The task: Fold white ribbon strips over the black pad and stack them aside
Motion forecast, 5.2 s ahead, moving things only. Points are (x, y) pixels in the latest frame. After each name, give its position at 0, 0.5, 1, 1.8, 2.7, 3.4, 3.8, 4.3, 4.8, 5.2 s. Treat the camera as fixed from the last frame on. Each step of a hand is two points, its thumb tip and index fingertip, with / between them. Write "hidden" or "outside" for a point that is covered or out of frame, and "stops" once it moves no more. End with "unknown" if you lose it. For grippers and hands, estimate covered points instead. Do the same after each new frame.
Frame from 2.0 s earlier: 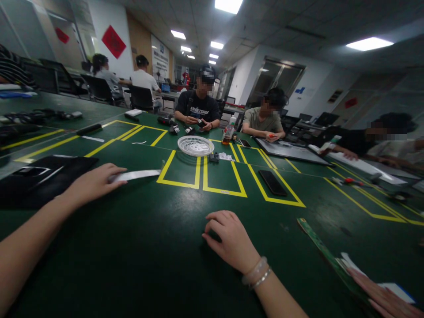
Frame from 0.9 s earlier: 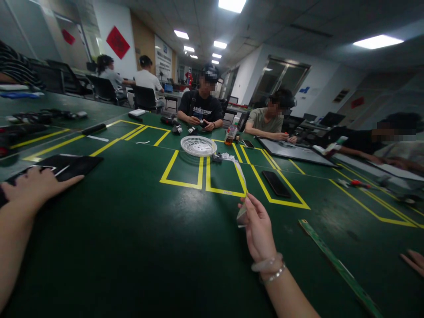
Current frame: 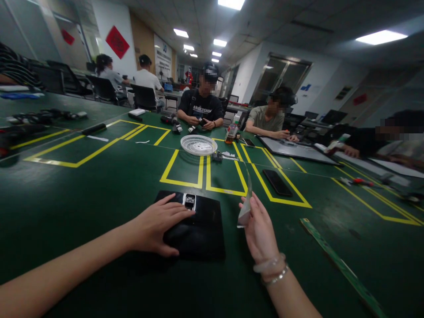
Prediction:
white flat ribbon strip: (249, 184) (185, 191) (166, 227) (159, 224) (68, 178) (80, 184) (153, 213) (163, 222) (242, 184) (252, 200)
glossy black pad: (185, 224) (185, 224) (186, 218) (175, 215) (59, 176) (59, 176) (59, 176) (59, 176) (57, 176) (88, 172)
left hand: (175, 250)/(194, 212) (178, 239)/(193, 219) (175, 236)/(183, 226) (167, 237)/(183, 202) (94, 178)/(82, 190) (97, 174)/(104, 162) (158, 217)/(176, 210) (153, 197)/(165, 188) (92, 181)/(71, 187) (107, 177)/(99, 165)
right hand: (251, 197)/(250, 192) (223, 215)/(215, 205) (205, 241)/(198, 233) (208, 236)/(210, 238) (213, 234)/(217, 239) (211, 235)/(216, 240) (206, 240)/(200, 220) (213, 227)/(207, 216) (247, 197)/(242, 200) (253, 196)/(248, 199)

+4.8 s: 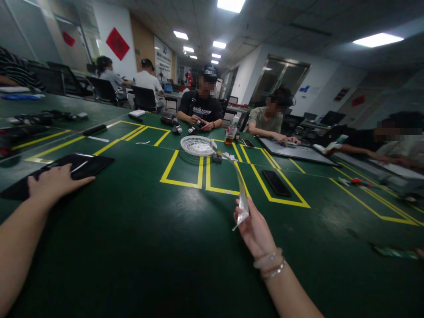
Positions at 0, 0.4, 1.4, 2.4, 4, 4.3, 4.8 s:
white flat ribbon strip: (241, 184) (250, 199) (176, 207) (169, 224) (127, 179) (172, 220) (232, 178)
glossy black pad: (58, 176) (89, 172) (182, 216) (180, 214) (56, 176) stops
left hand: (93, 181)/(72, 187) (107, 177)/(100, 165) (175, 243)/(190, 236) (178, 239)/(188, 208) (133, 182)/(135, 169) (169, 226)/(183, 213) (100, 172)/(74, 170)
right hand: (246, 196)/(241, 199) (251, 195)/(247, 198) (209, 225)/(204, 214) (208, 229)/(203, 219) (213, 226)/(206, 221) (202, 240)/(200, 233) (245, 196)/(244, 194)

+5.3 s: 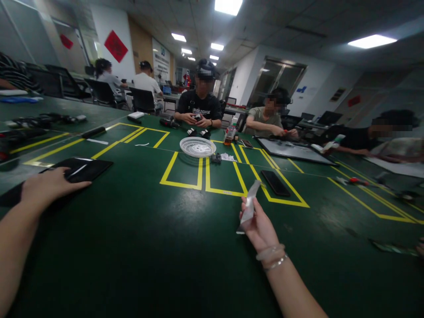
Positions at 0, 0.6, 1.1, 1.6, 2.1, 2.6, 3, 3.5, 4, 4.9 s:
white flat ribbon strip: (251, 196) (251, 197) (189, 197) (166, 232) (168, 231) (161, 218) (95, 179) (87, 180) (79, 181) (176, 210)
glossy black pad: (56, 180) (185, 216) (184, 219) (184, 219) (184, 219) (173, 205) (88, 175) (69, 177) (45, 181) (45, 181)
left hand: (94, 181)/(88, 179) (175, 245)/(187, 217) (183, 260)/(189, 244) (180, 245)/(185, 230) (181, 251)/(192, 215) (172, 228)/(181, 200) (116, 174)/(99, 163) unknown
right hand: (252, 196)/(246, 197) (251, 196)/(249, 197) (214, 223)/(211, 219) (204, 239)/(199, 237) (205, 240)/(201, 232) (210, 230)/(205, 224) (211, 231)/(209, 229) (214, 230)/(211, 231) (213, 230)/(211, 231) (214, 230)/(211, 222)

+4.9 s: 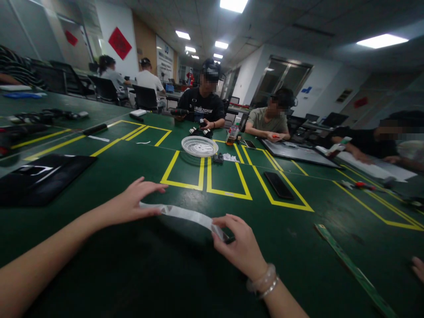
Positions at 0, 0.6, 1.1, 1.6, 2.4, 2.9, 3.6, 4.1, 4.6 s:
white flat ribbon strip: (176, 212) (243, 185) (248, 197) (245, 189) (169, 224) (168, 224) (123, 185) (98, 183) (61, 180)
glossy black pad: (43, 178) (102, 177) (139, 176) (188, 215) (184, 214) (185, 214) (130, 174) (98, 175) (43, 177)
right hand: (214, 234)/(212, 225) (247, 201)/(244, 199) (250, 201)/(247, 197) (244, 202)/(243, 194) (210, 235)/(199, 223) (211, 232)/(202, 218) (216, 229)/(210, 225) (217, 230)/(219, 236) (223, 229)/(227, 243)

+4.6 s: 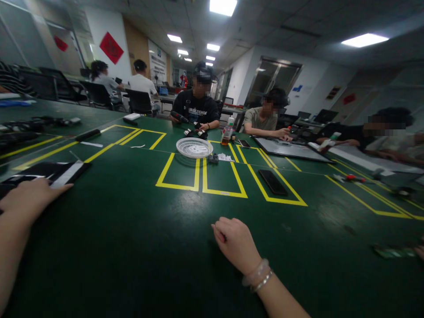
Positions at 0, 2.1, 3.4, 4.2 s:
white flat ribbon strip: (52, 187) (241, 194) (197, 176) (163, 225)
glossy black pad: (33, 185) (72, 178) (183, 219) (183, 219)
left hand: (100, 194)/(119, 206) (102, 180)/(98, 173) (179, 244)/(191, 232) (176, 249)/(187, 216)
right hand: (218, 228)/(222, 242) (242, 200)/(241, 197) (220, 219)/(207, 211) (207, 237)/(198, 232)

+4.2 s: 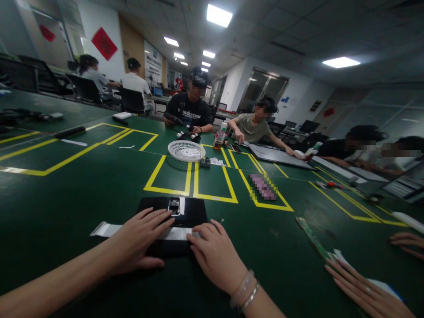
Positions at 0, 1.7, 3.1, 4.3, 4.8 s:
white flat ribbon strip: (149, 232) hidden (224, 197) (192, 181) (148, 238)
right hand: (195, 246)/(186, 239) (201, 236)/(192, 229) (229, 212)/(225, 208) (206, 227)/(197, 216) (194, 249)/(183, 244)

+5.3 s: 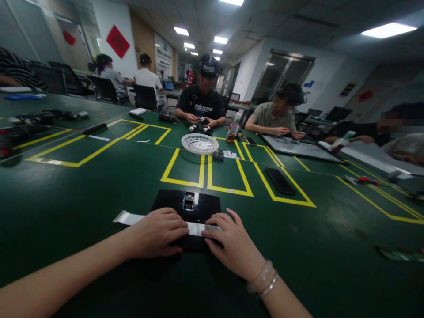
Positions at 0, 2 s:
white flat ribbon strip: (169, 225) (88, 177)
left hand: (179, 248)/(189, 235) (103, 175)/(98, 162)

